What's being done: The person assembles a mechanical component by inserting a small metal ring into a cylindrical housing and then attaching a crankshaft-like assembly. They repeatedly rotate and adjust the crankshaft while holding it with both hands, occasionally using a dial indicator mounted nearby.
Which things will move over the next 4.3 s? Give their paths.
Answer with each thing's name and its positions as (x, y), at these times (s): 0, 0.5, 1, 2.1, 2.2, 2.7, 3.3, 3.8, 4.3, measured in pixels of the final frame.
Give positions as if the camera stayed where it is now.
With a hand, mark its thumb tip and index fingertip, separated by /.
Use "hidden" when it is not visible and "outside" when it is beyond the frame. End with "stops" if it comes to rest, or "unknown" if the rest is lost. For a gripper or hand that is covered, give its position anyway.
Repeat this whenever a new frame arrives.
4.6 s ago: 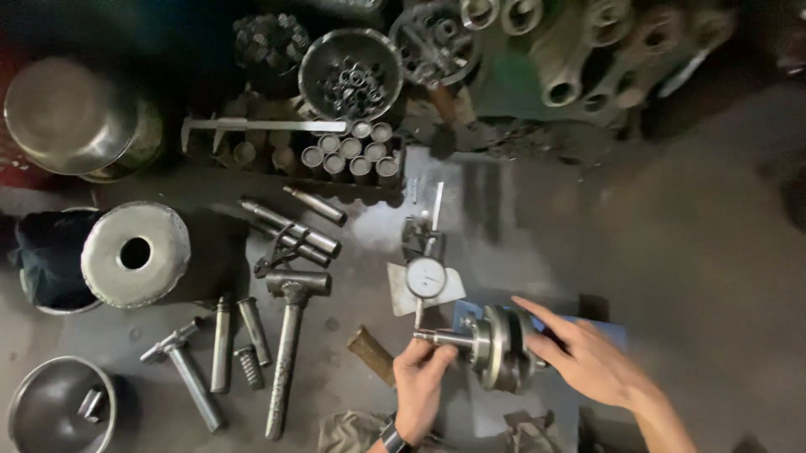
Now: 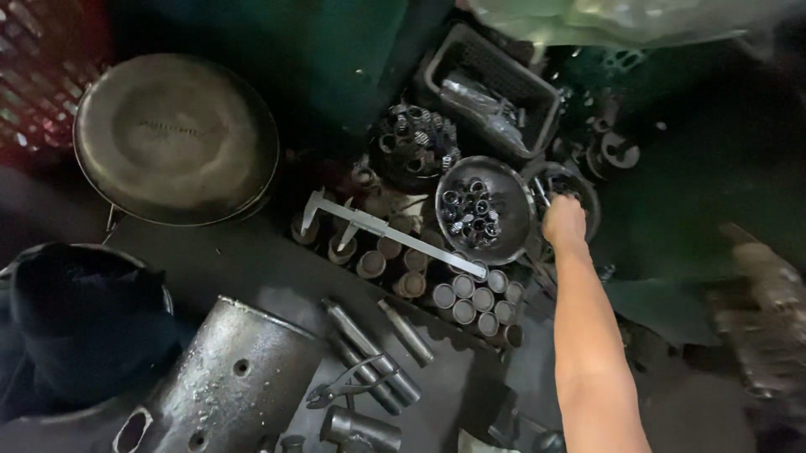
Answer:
right hand: (556, 210)/(551, 200) (573, 208)/(577, 209) (437, 197)/(439, 187) outside outside outside outside outside outside

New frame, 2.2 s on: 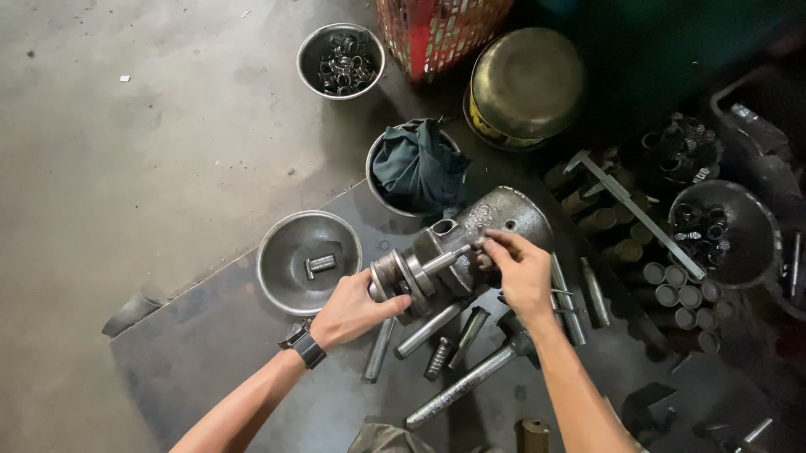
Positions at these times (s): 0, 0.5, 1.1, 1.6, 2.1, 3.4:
small steel hammer: (382, 342) (382, 342) (382, 342) (382, 342) (382, 342) (506, 282)
small metal pin: (480, 239) (466, 237) (463, 232) (460, 233) (462, 240) hidden
right hand: (493, 241)/(488, 230) (476, 242)/(469, 232) (470, 244)/(464, 221) (462, 244)/(452, 232) (502, 259)/(496, 260) (506, 292)/(516, 251)

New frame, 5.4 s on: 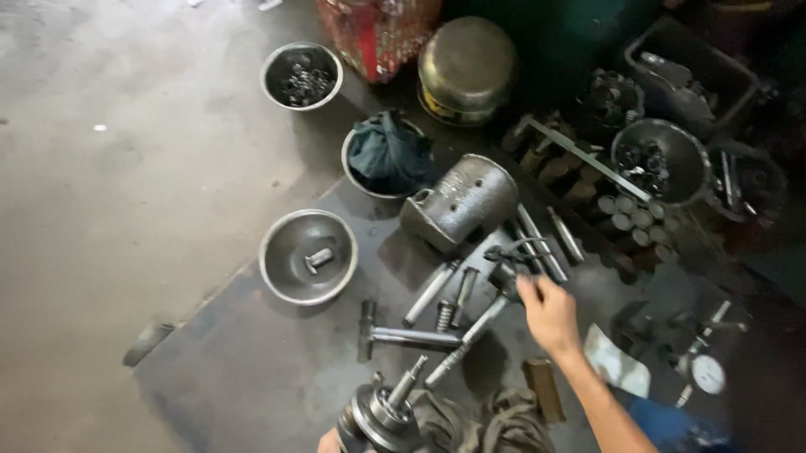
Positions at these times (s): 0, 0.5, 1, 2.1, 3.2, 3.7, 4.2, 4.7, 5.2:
steel crankshaft with bearing and connecting rod: hidden (436, 327) (475, 340) outside outside outside outside outside outside
right hand: (527, 285)/(528, 299) (479, 331)/(463, 310) (639, 317)/(580, 317) outside outside outside outside outside outside

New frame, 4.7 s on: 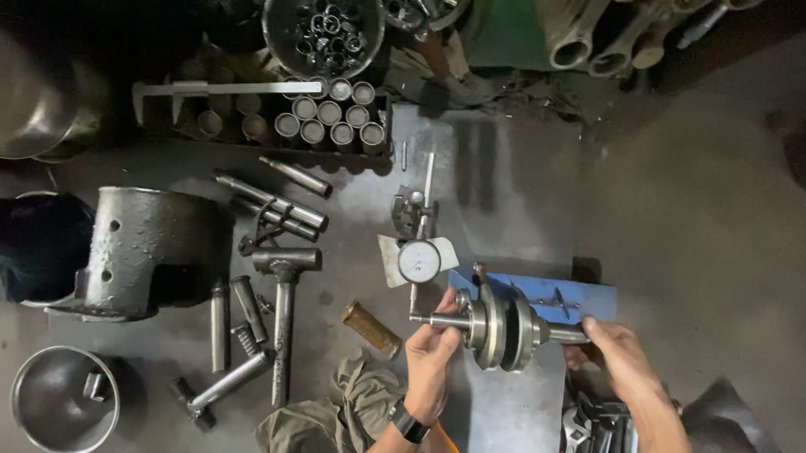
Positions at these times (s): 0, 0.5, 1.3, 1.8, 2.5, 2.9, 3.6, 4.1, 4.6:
left hand: (456, 329)/(460, 310) (453, 325)/(459, 311) (475, 351)/(467, 312) (478, 356)/(471, 316) stops
right hand: (582, 329)/(573, 335) (574, 325)/(567, 336) (583, 335)/(572, 341) (582, 339)/(577, 348) (588, 341)/(580, 350) (578, 356)/(575, 331) (594, 340)/(581, 347) (587, 350)/(580, 342) (579, 356)/(572, 332)

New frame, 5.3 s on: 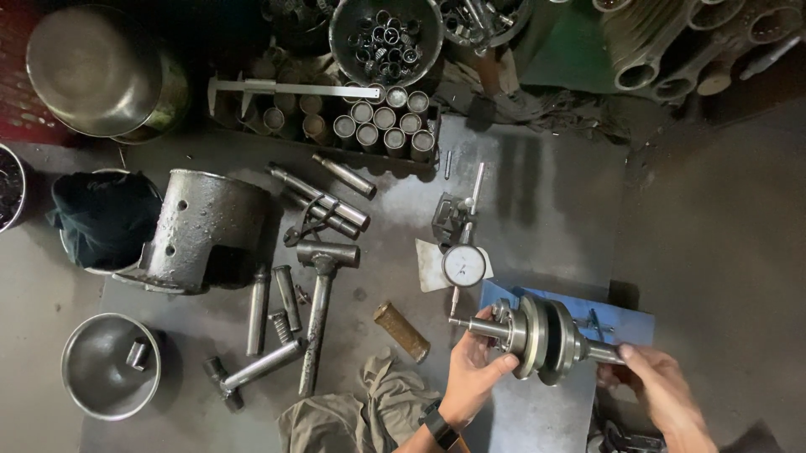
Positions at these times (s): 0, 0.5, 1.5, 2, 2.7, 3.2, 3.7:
steel crankshaft with bearing and connecting rod: (544, 340) (543, 337) (536, 331) (586, 336) (223, 388) (196, 425) outside
small metal pin: (304, 293) (304, 293) (304, 293) hidden hidden hidden (282, 284)
left hand: (513, 360)/(493, 308) (512, 359)/(493, 306) (487, 333)/(487, 328) (435, 422)/(412, 365) outside/(248, 422) outside/(205, 416) outside/(162, 446)
right hand: (623, 354)/(611, 359) (614, 366)/(610, 340) (558, 358)/(563, 287) (583, 432)/(576, 358) (203, 359)/(207, 327) (312, 289)/(309, 269) (276, 291)/(268, 275)

